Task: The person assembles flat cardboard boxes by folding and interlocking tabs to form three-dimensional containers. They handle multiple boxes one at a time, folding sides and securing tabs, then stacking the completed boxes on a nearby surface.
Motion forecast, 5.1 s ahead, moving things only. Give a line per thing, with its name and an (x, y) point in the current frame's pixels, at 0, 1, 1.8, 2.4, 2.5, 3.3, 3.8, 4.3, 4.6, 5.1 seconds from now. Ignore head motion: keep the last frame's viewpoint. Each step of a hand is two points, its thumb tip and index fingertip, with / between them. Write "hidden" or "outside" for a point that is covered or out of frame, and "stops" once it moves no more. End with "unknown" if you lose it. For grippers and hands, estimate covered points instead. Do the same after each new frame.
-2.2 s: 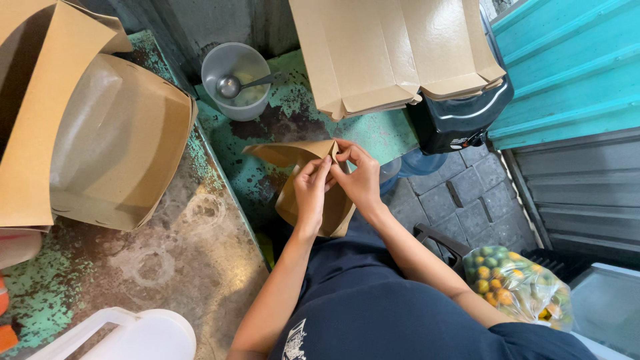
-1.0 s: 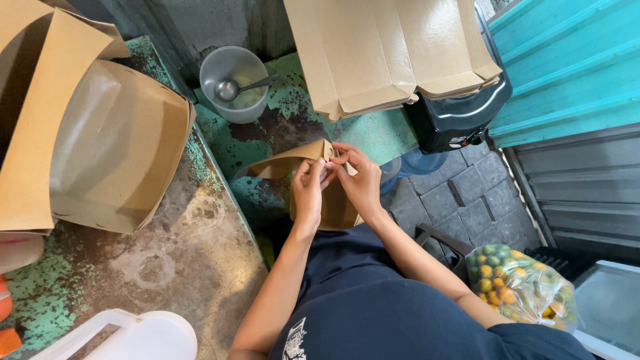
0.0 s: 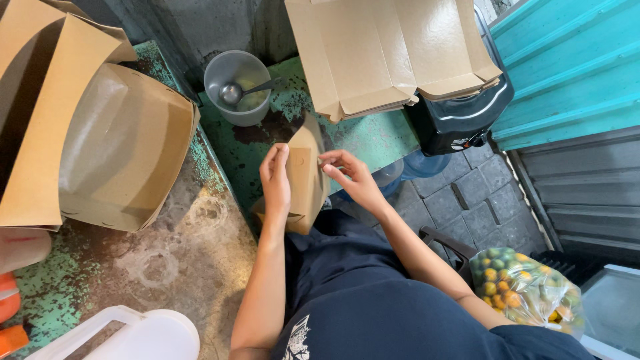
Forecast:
folded brown cardboard box: (302, 180) (365, 169) (339, 176) (338, 172) (338, 172) (331, 153) (333, 149) (334, 153) (335, 154) (344, 193)
left hand: (287, 146)/(293, 156) (330, 167)/(327, 166) (318, 169)/(310, 171) (323, 180)/(326, 177) (323, 181)/(327, 179) (328, 175)/(330, 172) (329, 176)/(330, 173) (330, 173)/(328, 171) (329, 174)/(329, 173) (335, 170)/(320, 154)
right hand: (328, 168)/(324, 156) (343, 181)/(346, 177) (339, 183)/(340, 177) (337, 187)/(337, 179) (337, 187)/(336, 180) (339, 188)/(337, 181) (340, 186)/(337, 178) (341, 181)/(342, 175) (339, 182)/(342, 178) (333, 182)/(338, 181)

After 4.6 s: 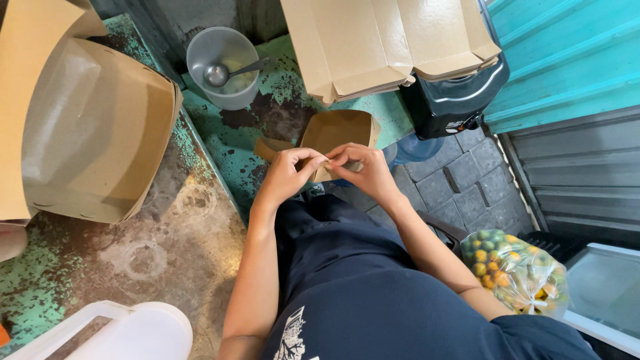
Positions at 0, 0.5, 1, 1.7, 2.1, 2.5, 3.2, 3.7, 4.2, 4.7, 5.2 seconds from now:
folded brown cardboard box: (328, 139) (337, 179) (349, 177) (356, 67) (128, 105) (120, 96) outside outside (68, 96) (63, 114) (65, 98)
stack of nested cardboard boxes: (72, 112) (72, 112) (72, 112) (72, 112) (3, 92) (29, 63) (85, 91) (202, 193) (240, 279) (236, 286) (250, 239)
left hand: (322, 160)/(323, 159) (329, 155)/(312, 139) (294, 139)/(279, 127) (127, 176)/(126, 168) (47, 163)/(3, 165) (88, 158)/(59, 155) (96, 185)/(74, 191) (238, 274)/(212, 296) (273, 353)/(264, 356) (265, 351)/outside (264, 311)/(253, 322)
right hand: (332, 168)/(335, 164) (326, 168)/(331, 167) (376, 197)/(376, 180) (445, 151)/(422, 102) (199, 211)/(158, 205) (162, 197)/(119, 190) (358, 66)/(355, 40) (250, 54)/(231, 34) (163, 157)/(176, 139) (176, 161)/(153, 156) (191, 123)/(181, 109)

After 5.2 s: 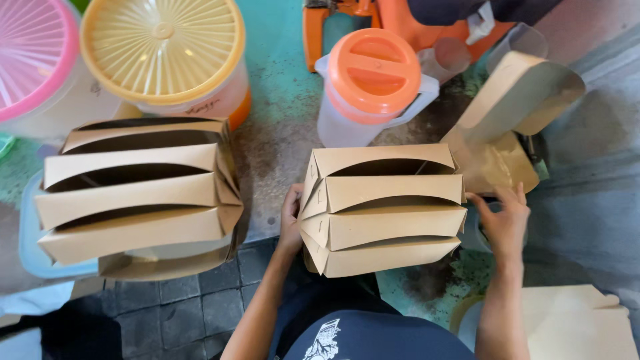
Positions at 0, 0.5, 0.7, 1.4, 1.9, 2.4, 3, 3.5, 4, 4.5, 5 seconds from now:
folded brown cardboard box: (505, 130) outside (548, 227) (480, 163) (473, 165) (470, 160) (473, 150) (472, 164) (463, 160) (472, 161) (466, 160)
stack of nested cardboard boxes: (382, 210) (466, 156) (475, 130) (478, 106) (478, 117) (481, 114) (486, 105) (490, 112) stops
left hand: (319, 205)/(313, 194) (408, 152)/(407, 147) (419, 125)/(419, 123) (418, 128)/(422, 109) (416, 131)/(419, 108) (415, 133)/(419, 99) (407, 155)/(411, 116) (412, 149)/(411, 115) (408, 147)/(411, 113) (416, 160)/(406, 123) (412, 166)/(406, 136)
right hand: (472, 194)/(483, 190) (597, 356)/(616, 356) (501, 297)/(504, 300) (426, 213)/(405, 185) (450, 195)/(410, 174) (461, 198)/(425, 179) (461, 190)/(433, 173) (446, 198)/(427, 184) (442, 184)/(441, 165) (505, 179)/(515, 173) (505, 187)/(509, 179)

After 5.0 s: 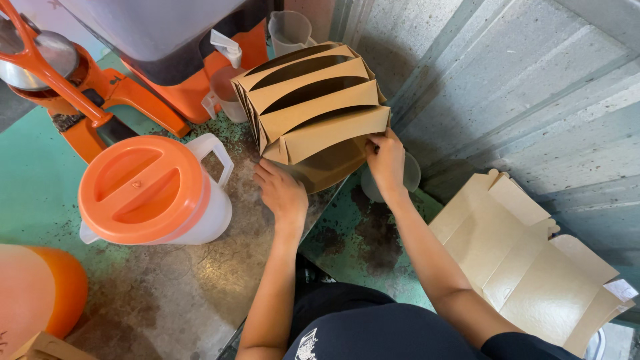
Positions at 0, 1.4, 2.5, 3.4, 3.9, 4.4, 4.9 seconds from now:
folded brown cardboard box: (326, 145) (334, 145) (335, 144) (331, 151) (347, 176) (344, 246) (262, 292)
stack of nested cardboard boxes: (310, 100) (318, 105) (319, 104) (318, 104) (336, 135) (315, 213) (225, 250)
stack of nested cardboard boxes: (45, 350) (45, 350) (45, 350) (45, 350) (45, 350) (45, 350) outside
left hand: (292, 181)/(264, 163) (293, 175)/(280, 154) (290, 176)/(283, 154) (296, 163)/(273, 142) (295, 184)/(274, 160) outside/(243, 347) outside
right hand: (369, 143)/(368, 134) (289, 155)/(290, 147) (288, 156)/(292, 148) (351, 167)/(343, 156) (371, 149)/(371, 138) (369, 215)/(359, 202) (290, 225)/(284, 213)

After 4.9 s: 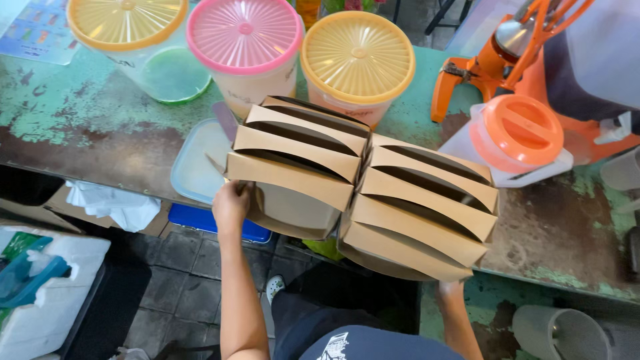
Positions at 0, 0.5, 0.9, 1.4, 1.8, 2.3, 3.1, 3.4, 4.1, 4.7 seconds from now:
folded brown cardboard box: (405, 252) (379, 250) (183, 183) (142, 157) (134, 153) (74, 146) hidden hidden hidden hidden
stack of nested cardboard boxes: (420, 208) (388, 194) (197, 138) (154, 122) (146, 119) (101, 114) hidden hidden hidden hidden
stack of nested cardboard boxes: (298, 165) (210, 162) (59, 122) (30, 110) (24, 107) hidden hidden hidden hidden hidden
left hand: (251, 181)/(241, 184) (161, 198)/(158, 198) (34, 147)/(35, 150) (92, 166)/(54, 172) (94, 163)/(72, 175) (287, 226)/(299, 208) outside outside outside outside
right hand: (444, 252)/(446, 242) (409, 256)/(407, 245) (264, 182)/(272, 167) (214, 170)/(232, 150) (210, 165)/(223, 148) (285, 236)/(278, 219) outside outside outside outside

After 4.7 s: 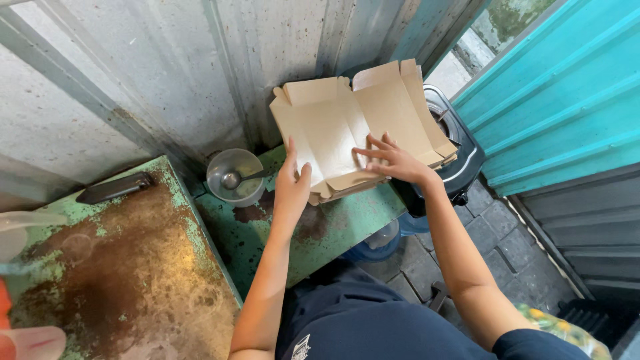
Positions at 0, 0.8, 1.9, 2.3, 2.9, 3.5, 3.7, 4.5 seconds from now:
die-cut cardboard box blank: (358, 130) (360, 130) (305, 206) (298, 226) (297, 241) (308, 234) stops
left hand: (308, 167)/(291, 139) (288, 197)/(287, 181) (265, 199)/(264, 180) (268, 204)/(265, 195) (290, 215)/(268, 197) (299, 220)/(298, 206) (297, 218)/(296, 207) (296, 218)/(300, 216)
right hand: (366, 170)/(355, 148) (362, 184)/(351, 171) (335, 201)/(331, 193) (308, 212)/(306, 201) (292, 236)/(286, 205) (302, 193)/(295, 204) (301, 199)/(303, 207) (301, 204)/(312, 198)

